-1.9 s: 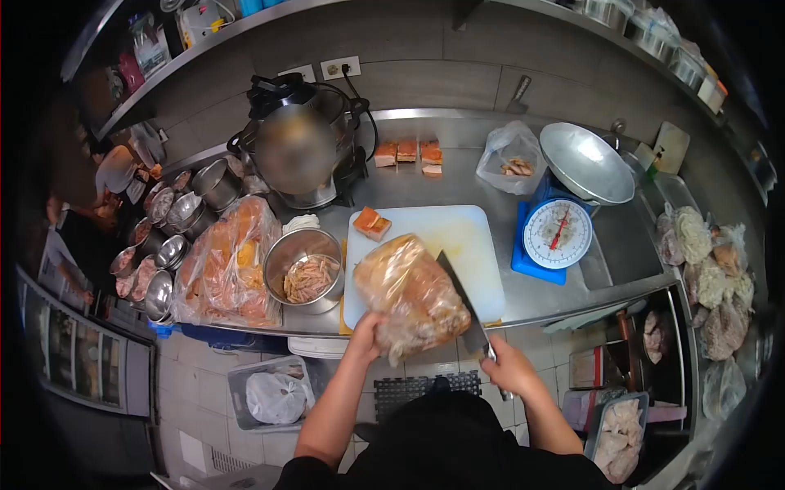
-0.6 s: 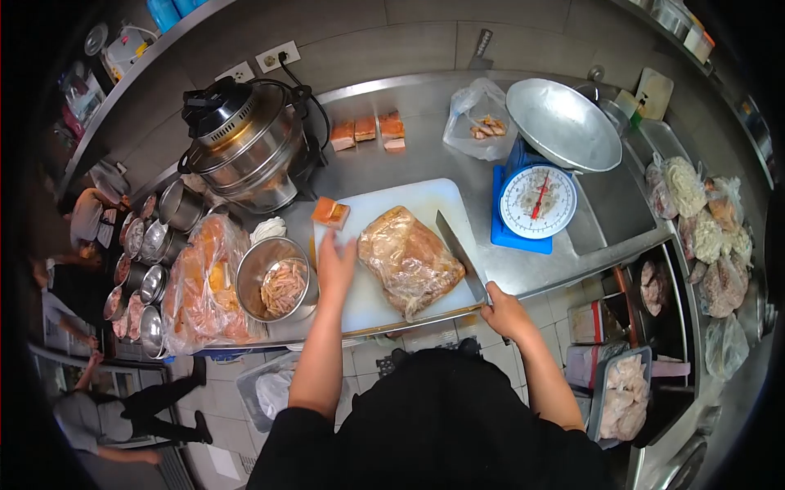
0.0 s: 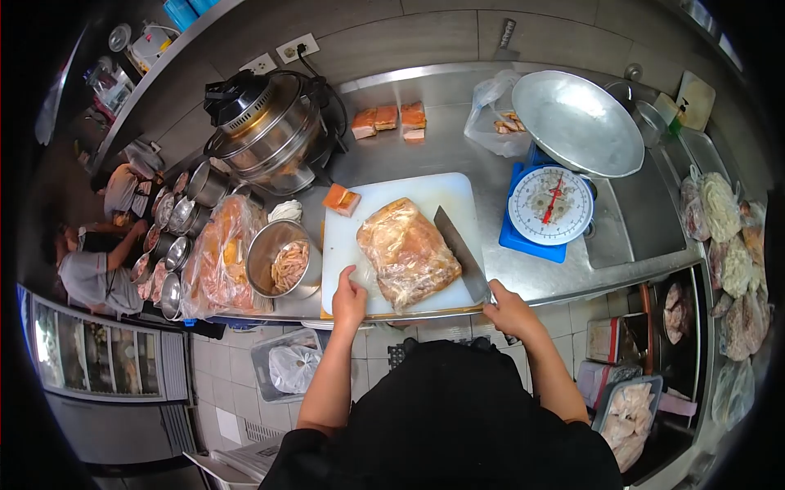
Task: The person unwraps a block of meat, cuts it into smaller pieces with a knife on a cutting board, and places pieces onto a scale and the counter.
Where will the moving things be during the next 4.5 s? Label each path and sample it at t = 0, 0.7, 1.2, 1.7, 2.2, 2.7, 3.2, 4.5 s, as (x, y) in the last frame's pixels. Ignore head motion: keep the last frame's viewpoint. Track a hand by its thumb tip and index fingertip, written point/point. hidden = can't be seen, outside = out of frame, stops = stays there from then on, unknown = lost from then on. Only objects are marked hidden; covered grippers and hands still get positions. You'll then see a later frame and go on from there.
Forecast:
large kitchen knife: (467, 262) (464, 271) (475, 260) (479, 276) (483, 276) (482, 276) (461, 266) (475, 256)
clear plastic wrap: (406, 255) (405, 254) (399, 252) (411, 256) (418, 255) (380, 228) (392, 263) (394, 255)
left hand: (359, 284)/(352, 265) (377, 267)/(383, 263) (374, 221)/(371, 224) (398, 257)/(391, 250) (441, 229)/(438, 214) (345, 175)/(352, 184) (377, 262)/(373, 273) (379, 239)/(377, 247)
right hand: (487, 303)/(490, 289) (484, 312)/(489, 296) (488, 297)/(489, 289) (493, 321)/(490, 307) (493, 318)/(492, 306) (492, 320)/(492, 307) (479, 316)/(486, 303) (500, 297)/(505, 282)

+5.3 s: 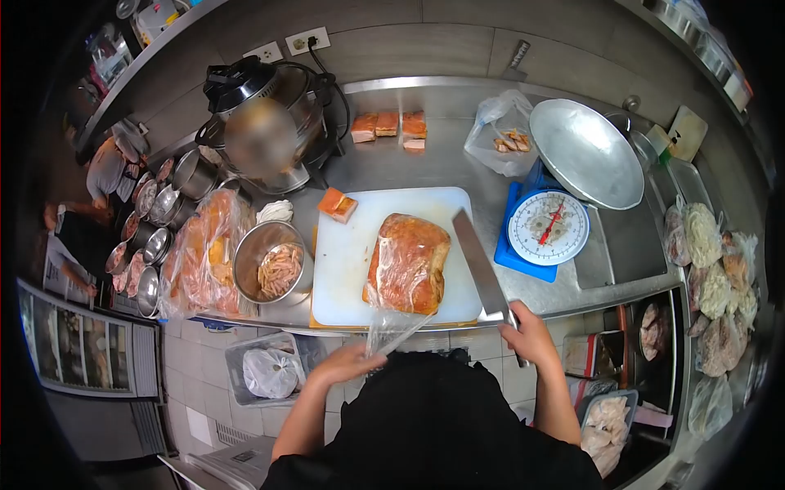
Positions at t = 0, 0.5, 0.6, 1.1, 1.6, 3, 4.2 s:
large block of pork belly: (407, 263) (407, 253) (427, 248) (431, 255) (421, 259) (407, 248) (428, 264)
large kitchen knife: (483, 272) (447, 268) (456, 298) (496, 320) (482, 270) (477, 290) (496, 304)
clear plastic wrap: (392, 318) (398, 245) (410, 241) (308, 270) (379, 314) (380, 227) (410, 238)
left hand: (370, 342)/(365, 356) (390, 222)/(380, 238) (423, 176)/(412, 191) (225, 262)/(228, 270) (375, 289)/(358, 248) (352, 228)/(355, 226) (415, 221)/(411, 212)
right hand: (502, 325)/(504, 314) (471, 310)/(474, 299) (469, 316)/(471, 309) (519, 359)/(516, 348) (503, 328)/(508, 316) (494, 334)/(493, 321) (499, 353)/(507, 332)

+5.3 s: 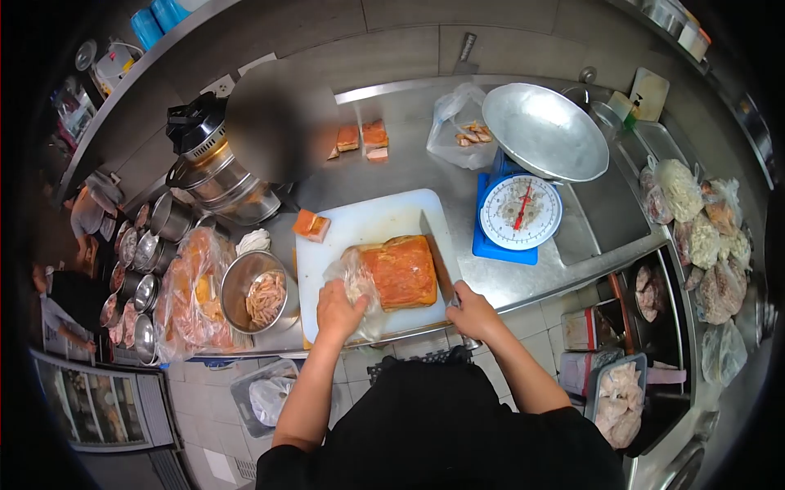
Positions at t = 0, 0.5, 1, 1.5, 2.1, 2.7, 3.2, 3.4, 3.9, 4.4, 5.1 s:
large block of pork belly: (392, 273) (376, 274) (376, 274) (376, 274) (376, 274) (376, 274) (381, 249) (357, 230) (366, 235) (377, 266) (374, 269)
large kitchen knife: (442, 266) (407, 258) (369, 438) outside (411, 445) (478, 297) (467, 275) (466, 275) (469, 274) (466, 273) (425, 255)
clear plastic wrap: (356, 288) (337, 350) outside outside hidden hidden hidden hidden hidden hidden hidden
left hand: (363, 297)/(343, 284) (319, 355)/(310, 345) outside outside outside (414, 341)/(404, 315) (388, 267)/(393, 220) (366, 228)/(382, 205) (373, 251)/(389, 223) (406, 298)/(410, 260) (396, 230)/(397, 223)
right hand: (448, 306)/(455, 293) (447, 305)/(448, 292) (415, 428)/(409, 422) outside (457, 461)/(450, 452) (494, 340)/(495, 325) (489, 318)/(490, 304) (484, 322)/(486, 308) (486, 324)/(488, 310) (486, 319)/(492, 312) (445, 301)/(457, 297)

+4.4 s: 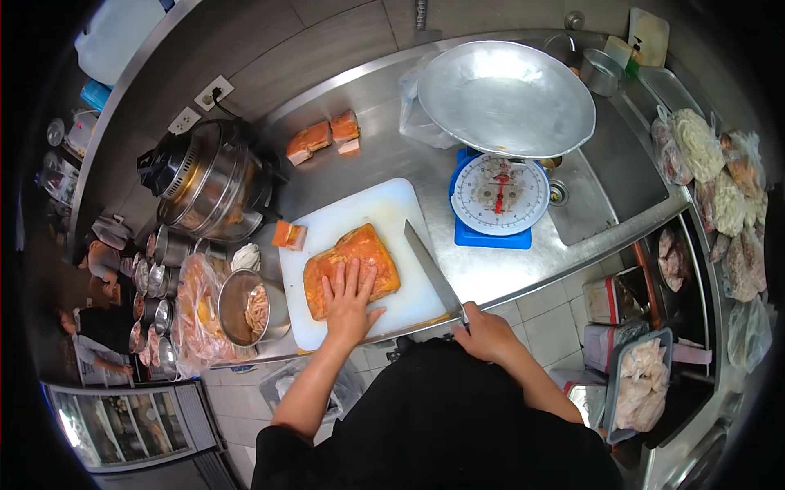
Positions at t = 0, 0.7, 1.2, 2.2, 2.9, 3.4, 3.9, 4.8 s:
large kitchen knife: (435, 274) (380, 263) (367, 263) (361, 243) (362, 245) (374, 263) (372, 248) (474, 294)
thin strip of pork: hidden hidden hidden hidden hidden hidden (379, 251) (403, 233)
left hand: (378, 304)/(374, 266) (360, 233)/(361, 225) (359, 234)/(361, 226) (360, 232)/(358, 223) (361, 231)/(360, 223) (361, 231)/(359, 223) (361, 232)/(359, 225) (396, 226)/(404, 228)
right hand: (459, 325)/(469, 315) (403, 313)/(417, 307) (384, 303)/(400, 297) (373, 262)/(390, 264) (372, 271)/(387, 272) (384, 293)/(396, 290) (384, 285)/(394, 283) (479, 345)/(482, 340)

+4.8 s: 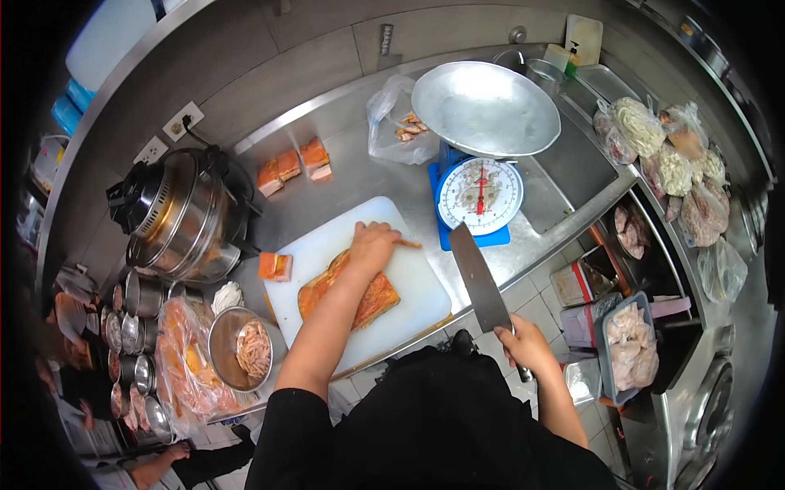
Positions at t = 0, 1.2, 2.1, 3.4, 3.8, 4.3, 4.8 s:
large block of pork belly: (350, 292) (339, 298) (369, 281) (360, 286) (367, 282) stops
large kitchen knife: (481, 284) (375, 250) (446, 328) (416, 283) (415, 283) (350, 293) (344, 300)
thin strip of pork: (402, 243) (386, 216) stops
left hand: (389, 240)/(396, 241) (307, 323)/(315, 326) (331, 240)/(337, 237) (292, 281)/(315, 272) (294, 281)/(317, 272) (315, 277)/(319, 272) (318, 279)/(321, 272)
right hand: (498, 327)/(497, 325) (428, 241)/(416, 238) (502, 361)/(497, 348) (452, 331)/(450, 318) (451, 331)/(451, 319) (397, 331)/(404, 320) (386, 339)/(394, 326)

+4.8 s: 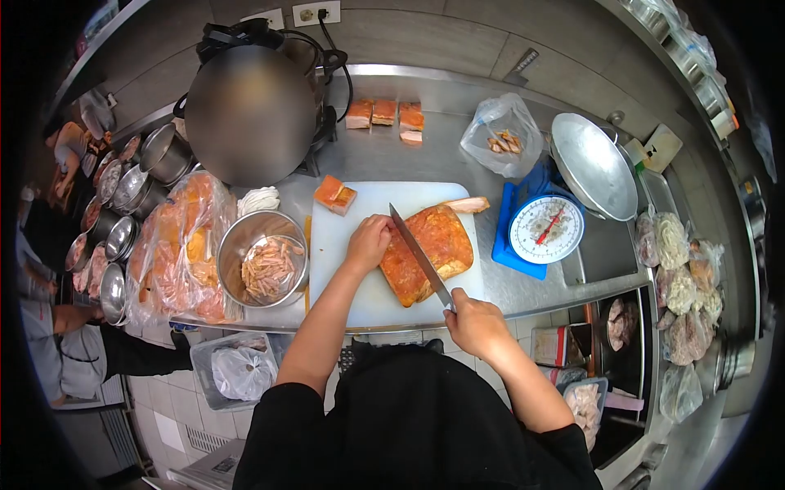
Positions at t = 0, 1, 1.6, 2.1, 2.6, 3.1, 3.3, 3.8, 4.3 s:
large kitchen knife: (422, 258) (421, 257) (421, 257) (419, 255) (405, 232) (400, 231) (419, 256) (413, 248) (415, 248)
left hand: (385, 227)/(389, 223) (384, 228)/(390, 222) (384, 227)/(389, 222) (394, 250)/(395, 241) (396, 259)/(396, 247) (397, 258)/(395, 246) (391, 253)/(389, 240) (395, 236)/(391, 226) (441, 201)/(431, 187)
right hand: (447, 311)/(459, 302) (449, 310)/(458, 304) (449, 311)/(458, 303) (442, 303)/(456, 300) (426, 269)/(438, 266) (433, 279)/(440, 265) (453, 311)/(464, 295) (449, 298)/(454, 288) (448, 287)/(451, 283)

